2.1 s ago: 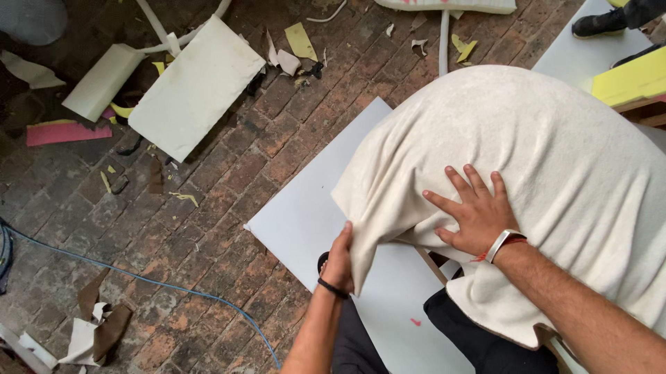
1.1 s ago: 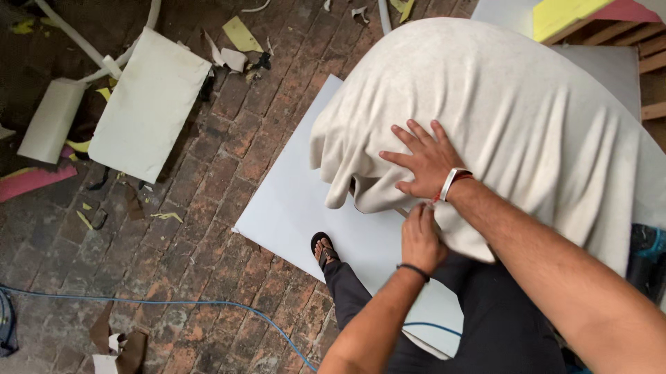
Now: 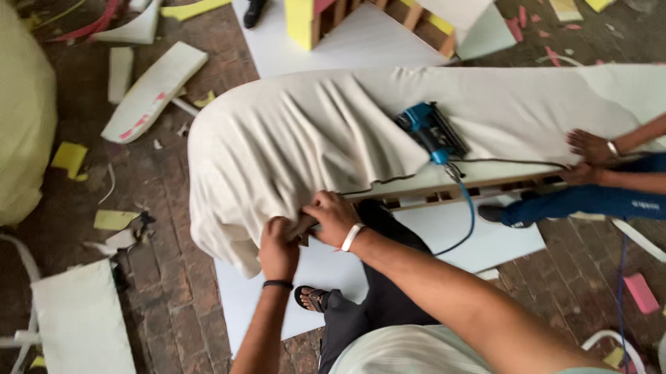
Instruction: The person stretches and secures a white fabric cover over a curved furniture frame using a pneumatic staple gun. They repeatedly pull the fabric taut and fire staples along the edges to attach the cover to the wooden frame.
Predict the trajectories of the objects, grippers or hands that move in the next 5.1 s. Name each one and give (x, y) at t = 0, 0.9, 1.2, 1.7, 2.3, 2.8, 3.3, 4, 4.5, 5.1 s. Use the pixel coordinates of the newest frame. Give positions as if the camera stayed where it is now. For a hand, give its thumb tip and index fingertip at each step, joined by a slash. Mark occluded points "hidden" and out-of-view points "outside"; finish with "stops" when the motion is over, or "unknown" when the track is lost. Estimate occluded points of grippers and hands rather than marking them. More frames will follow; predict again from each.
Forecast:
white fabric cover: (297, 156) (300, 147) (300, 155) (285, 146) (273, 150) (276, 155) (268, 152) (291, 192) (289, 157) (293, 142)
left hand: (294, 234)/(288, 219) (294, 241)/(288, 233) (302, 256)/(298, 244) (290, 242)/(289, 239) (288, 221)/(278, 223) (288, 226)/(275, 226) (276, 232)/(275, 228) (331, 269)/(325, 269) (341, 249)/(340, 251) (327, 216)/(328, 214)
right hand: (316, 228)/(306, 210) (325, 211)/(306, 210) (314, 225)/(298, 209) (308, 210)/(304, 211) (293, 198)/(284, 198) (289, 202)/(280, 201) (303, 209)/(297, 207) (352, 236)/(342, 238) (349, 249)/(347, 241) (340, 223)/(339, 219)

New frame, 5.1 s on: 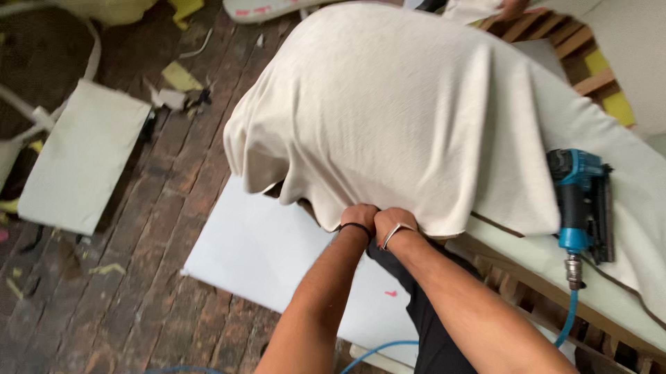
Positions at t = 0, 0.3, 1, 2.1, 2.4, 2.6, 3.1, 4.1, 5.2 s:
white fabric cover: (395, 119) (392, 126) (390, 134) (395, 118) (396, 108) (396, 102) (400, 130) (378, 116) (360, 96)
left hand: (372, 219)/(374, 218) (372, 222)/(372, 222) (352, 255)/(352, 255) (374, 236)/(355, 199) (349, 214)/(359, 195) (339, 204)/(351, 186) (328, 251)/(347, 238) (342, 249)/(312, 212) (281, 201)/(285, 195)
right hand: (382, 237)/(384, 231) (519, 210)/(521, 209) (471, 216)/(464, 204) (438, 160)/(433, 151) (422, 176)/(427, 157) (423, 178)/(420, 175) (481, 229)/(462, 219) (363, 232)/(360, 220) (376, 197)/(373, 156)

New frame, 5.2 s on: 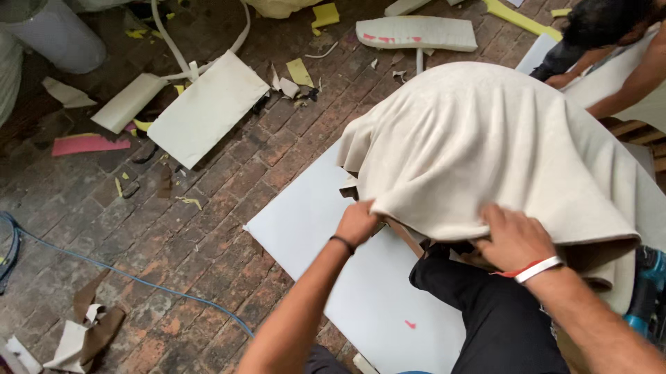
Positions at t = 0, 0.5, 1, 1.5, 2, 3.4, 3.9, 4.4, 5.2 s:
white fabric cover: (489, 156) (483, 149) (491, 150) (506, 160) (522, 182) (503, 181) (494, 192) (496, 193) (501, 198)
blue pneumatic staple gun: (649, 289) (649, 289) (649, 289) (649, 289) (649, 289) (649, 289) (660, 338) (437, 262) (426, 283)
left hand: (382, 213)/(384, 209) (381, 182)/(389, 163) (383, 201)/(387, 189) (432, 212)/(434, 204) (402, 238)/(415, 248) (430, 245)/(430, 240) (430, 243)/(432, 240) (434, 227)/(438, 224) (417, 248)/(427, 250)
right hand: (471, 242)/(479, 207) (410, 185)/(403, 173) (483, 209)/(465, 184) (490, 221)/(479, 202) (487, 248)/(487, 251) (472, 269)/(473, 264) (611, 333)/(642, 353) (426, 274)/(449, 255) (414, 303)/(440, 280)

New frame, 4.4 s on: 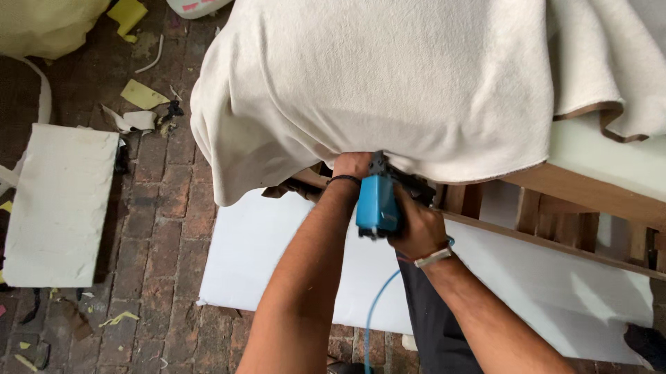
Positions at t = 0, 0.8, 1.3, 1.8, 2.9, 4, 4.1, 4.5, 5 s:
white fabric cover: (401, 73) (400, 67) (380, 44) outside outside outside outside (275, 127) (273, 125)
blue pneumatic staple gun: (387, 201) (389, 236) (411, 277) outside (275, 197) (317, 250) (328, 242) (340, 217) hidden
left hand: (370, 160)/(372, 153) (361, 197)/(374, 191) (347, 252)/(360, 229) (271, 243)/(283, 228) (142, 252)/(162, 249) (195, 348)/(208, 341) (226, 246)/(237, 224) (276, 166)/(270, 151) (268, 170)/(271, 163)
right hand: (388, 219)/(397, 181) (396, 262)/(406, 217) (410, 304)/(433, 249) (376, 81)/(364, 12) (290, 238)/(308, 193) (326, 281)/(344, 251) (338, 269)/(349, 240) (343, 223)/(348, 219) (279, 215)/(307, 191)

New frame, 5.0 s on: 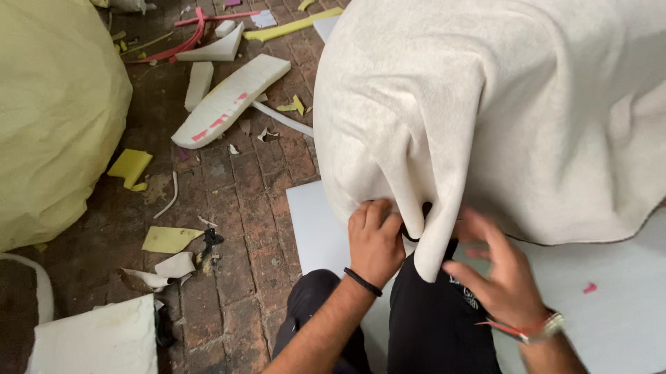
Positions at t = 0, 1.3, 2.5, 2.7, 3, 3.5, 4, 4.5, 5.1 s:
white fabric cover: (484, 114) (466, 98) (431, 125) (444, 121) (448, 129) (455, 122) (457, 95) (473, 93) (479, 93)
blue pneumatic staple gun: hidden hidden hidden hidden hidden hidden (477, 281) (431, 218) (428, 226)
left hand: (394, 227)/(400, 214) (432, 203)/(426, 195) (455, 218)/(476, 199) (454, 221)/(455, 213) (455, 228)/(449, 214) (461, 207)/(480, 193) (449, 199)/(465, 186) (475, 207)/(493, 188) (483, 218)/(493, 199)
right hand: (454, 267)/(469, 222) (544, 189)/(570, 159) (414, 204)/(434, 182) (420, 203)/(439, 180) (462, 231)/(487, 203) (443, 302)/(450, 264) (444, 300)/(443, 255) (446, 249)/(436, 198) (445, 250)/(442, 210)

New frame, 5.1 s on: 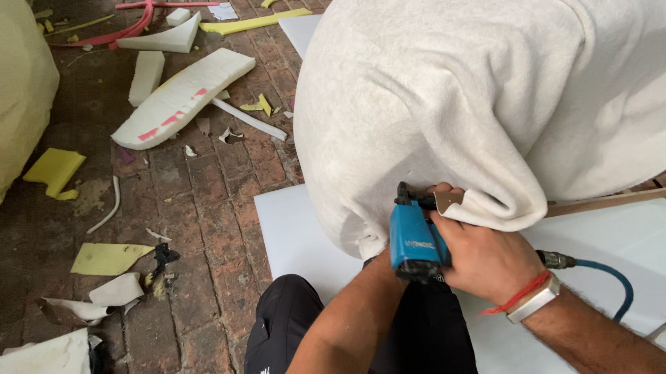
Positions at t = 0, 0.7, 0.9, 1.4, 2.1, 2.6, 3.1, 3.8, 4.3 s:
white fabric cover: (468, 99) (445, 110) (438, 112) (425, 115) (425, 125) (434, 125) (443, 126) (430, 133) (439, 135)
blue pneumatic staple gun: (420, 234) (427, 210) (427, 207) (422, 206) (421, 235) (400, 240) (402, 235) (396, 251) (393, 249)
left hand: (468, 224)/(479, 204) (386, 228)/(370, 209) (384, 226)/(373, 220) (386, 219)/(377, 208) (405, 214)/(399, 206) (400, 214)/(402, 212) (383, 223)/(365, 222) (387, 215)/(397, 221) (387, 213)/(401, 218)
right hand: (438, 257)/(435, 217) (427, 231)/(433, 199) (426, 228)/(431, 191) (422, 225)/(425, 186) (430, 260)/(425, 211) (415, 263)/(408, 221) (417, 257)/(413, 223) (406, 273)/(402, 227) (405, 276)/(404, 232)

